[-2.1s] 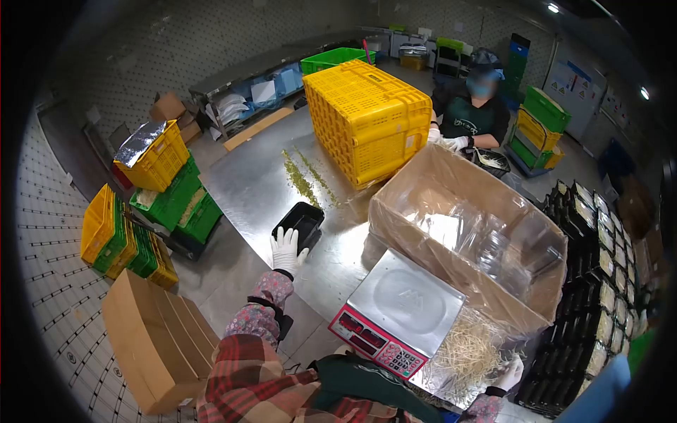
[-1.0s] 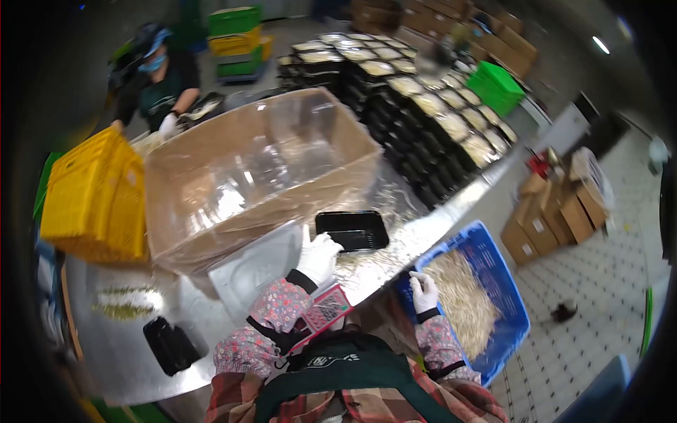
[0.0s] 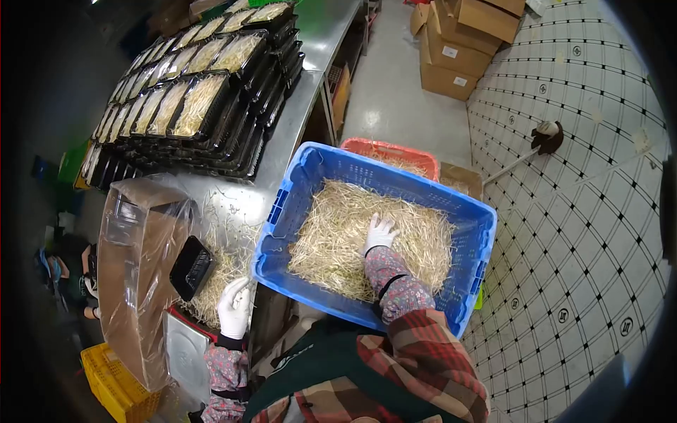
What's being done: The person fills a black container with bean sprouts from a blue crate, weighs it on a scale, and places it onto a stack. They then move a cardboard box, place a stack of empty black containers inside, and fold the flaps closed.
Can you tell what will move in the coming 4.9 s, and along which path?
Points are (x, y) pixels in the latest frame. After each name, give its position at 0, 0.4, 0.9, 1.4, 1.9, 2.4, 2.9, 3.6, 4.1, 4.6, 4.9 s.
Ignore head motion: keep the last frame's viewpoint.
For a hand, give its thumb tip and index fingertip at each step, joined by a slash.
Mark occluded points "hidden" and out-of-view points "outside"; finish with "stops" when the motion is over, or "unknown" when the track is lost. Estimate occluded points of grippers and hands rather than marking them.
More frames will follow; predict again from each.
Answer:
left hand: (248, 293)/(246, 282) (272, 271)/(274, 262) (333, 260)/(340, 236) (346, 256)/(350, 217) (327, 275)/(332, 244) (331, 279)/(345, 260) (340, 263)/(340, 247) (333, 262)/(354, 223) (338, 264)/(338, 249) (321, 257)/(322, 240) (254, 242)/(254, 232)
right hand: (362, 249)/(380, 215) (375, 235)/(378, 206) (366, 257)/(368, 238) (359, 241)/(374, 213) (369, 266)/(366, 240) (353, 253)/(355, 225) (378, 258)/(377, 240) (371, 263)/(371, 223) (402, 232)/(404, 227) (353, 235)/(353, 217) (321, 282)/(329, 245)

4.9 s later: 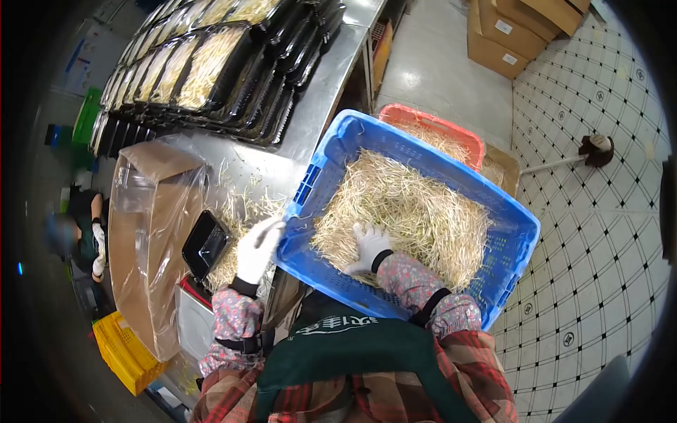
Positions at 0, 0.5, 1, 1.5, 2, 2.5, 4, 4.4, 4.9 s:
black plastic tray: (206, 244) (206, 244) (206, 243) (164, 291) (177, 339) (178, 351) (177, 342) (181, 334) (184, 335)
handful of bean sprouts: (349, 238) (362, 236) (371, 236) (273, 251) (172, 345) (184, 345) (177, 341) (178, 329) (181, 337)
left hand: (277, 232)/(277, 219) (188, 268)/(172, 270) (204, 257)/(203, 256) (168, 279)/(139, 283) (176, 341)/(172, 326) (181, 350)/(163, 343) (173, 351)/(160, 351) (187, 333)/(172, 325) (185, 348)/(163, 343)
right hand: (347, 271)/(360, 229) (364, 257)/(372, 212) (364, 255)/(369, 219) (302, 258)/(288, 208) (178, 338)/(159, 330) (197, 351)/(167, 339) (182, 305)/(149, 279) (188, 319)/(185, 313) (145, 332)/(143, 327)

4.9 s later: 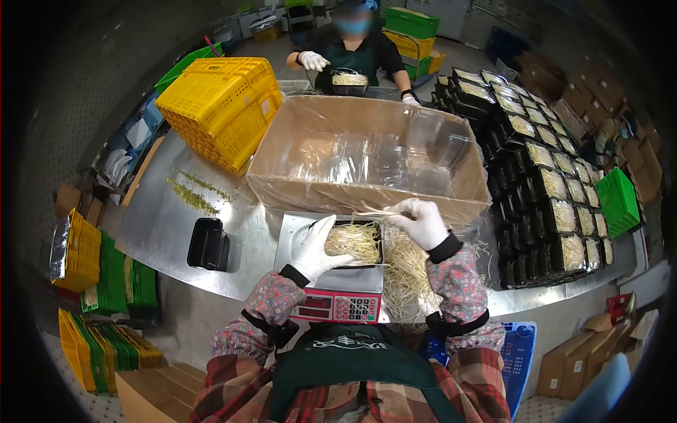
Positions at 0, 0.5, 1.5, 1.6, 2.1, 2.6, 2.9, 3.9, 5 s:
left hand: (350, 261)/(335, 219) (348, 267)/(333, 221) (354, 263)/(347, 227) (351, 263)/(345, 225) (327, 243)/(323, 216) (339, 252)/(341, 231) (324, 238)/(337, 229) (348, 266)/(333, 219) (357, 264)/(349, 227)
right hand: (390, 218)/(391, 213) (360, 233)/(370, 206) (412, 268)/(419, 263) (418, 259)/(424, 253) (343, 244)/(346, 235) (422, 236)/(422, 234) (417, 261)/(425, 236) (399, 228)/(400, 224) (369, 203)/(376, 179)

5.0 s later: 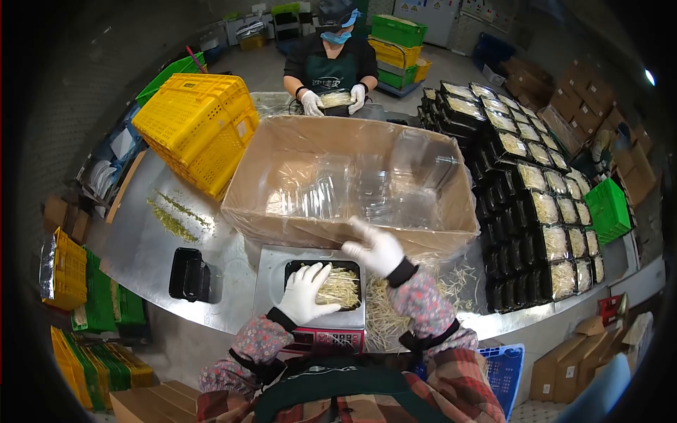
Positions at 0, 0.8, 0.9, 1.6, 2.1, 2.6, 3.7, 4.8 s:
handful of bean sprouts: (334, 287) (334, 287) (334, 287) (334, 287) (334, 287) (321, 285) stops
clear plastic lid: (415, 206) (411, 204) (413, 197) (311, 288) (323, 290) (320, 283) (324, 293) (324, 288)
left hand: (336, 307)/(327, 269) (270, 281)/(262, 262) (283, 278)/(272, 253) (244, 278)/(233, 260) (271, 296)/(252, 266) (290, 268)/(288, 258) (286, 288)/(282, 282) (302, 228)/(297, 201)
right hand: (347, 248)/(356, 219) (431, 193)/(429, 185) (418, 221)/(412, 211) (366, 302)/(363, 287) (380, 297)/(386, 264) (352, 266)/(358, 264) (371, 302)/(375, 299) (423, 305)/(429, 298)

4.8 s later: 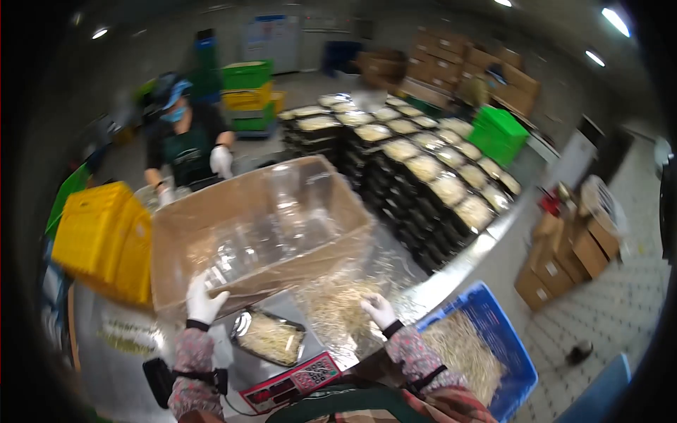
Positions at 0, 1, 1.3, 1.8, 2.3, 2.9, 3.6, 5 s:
stack of packed sprout trays: (460, 227) (462, 225) (465, 221) (479, 210) (487, 207) stops
stack of packed sprout trays: (435, 203) (434, 198) (437, 196) (456, 188) (463, 185) stops
stack of packed sprout trays: (413, 183) (413, 183) (413, 183) (413, 183) (413, 183) (413, 183) (432, 177) (409, 160)
left hand: (223, 294)/(208, 273) (417, 218)/(421, 232) (421, 216)/(426, 229) (446, 206)/(438, 216) (456, 201)/(443, 211) (377, 217)/(377, 226) (416, 188)/(421, 194) (393, 172)/(390, 176)
right hand: (361, 304)/(363, 296) (439, 257)/(443, 261) (444, 253)/(445, 253) (462, 240)/(461, 240) (473, 232)/(471, 236) (459, 254)/(464, 248) (459, 270)/(462, 268) (461, 269)/(462, 267)

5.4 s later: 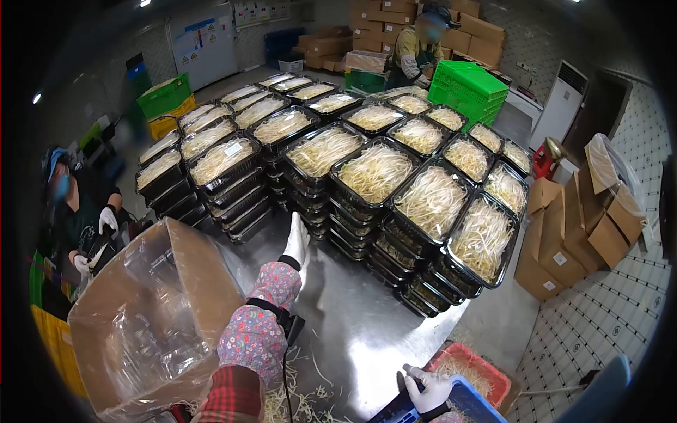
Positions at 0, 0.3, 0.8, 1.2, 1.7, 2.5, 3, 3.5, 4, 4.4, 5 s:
black plastic tray: hidden hidden hidden hidden hidden (275, 275) (283, 242) stops
black plastic tray: hidden hidden hidden hidden hidden hidden hidden hidden hidden (138, 414) (259, 385)
handful of bean sprouts: hidden hidden hidden hidden hidden (274, 274) (281, 242) stops
clear plastic lid: hidden hidden hidden hidden hidden (274, 273) (281, 240) (286, 237) stops
left hand: (292, 213)/(298, 213) (307, 216)/(308, 218) (252, 381)/(280, 362) unknown
right hand: (409, 380)/(412, 373) (412, 378)/(413, 370) (411, 382)/(416, 376) (355, 405)/(363, 385) outside (288, 281)/(302, 280) (296, 250)/(297, 251) (307, 297)/(306, 293) outside/(294, 415) outside outside

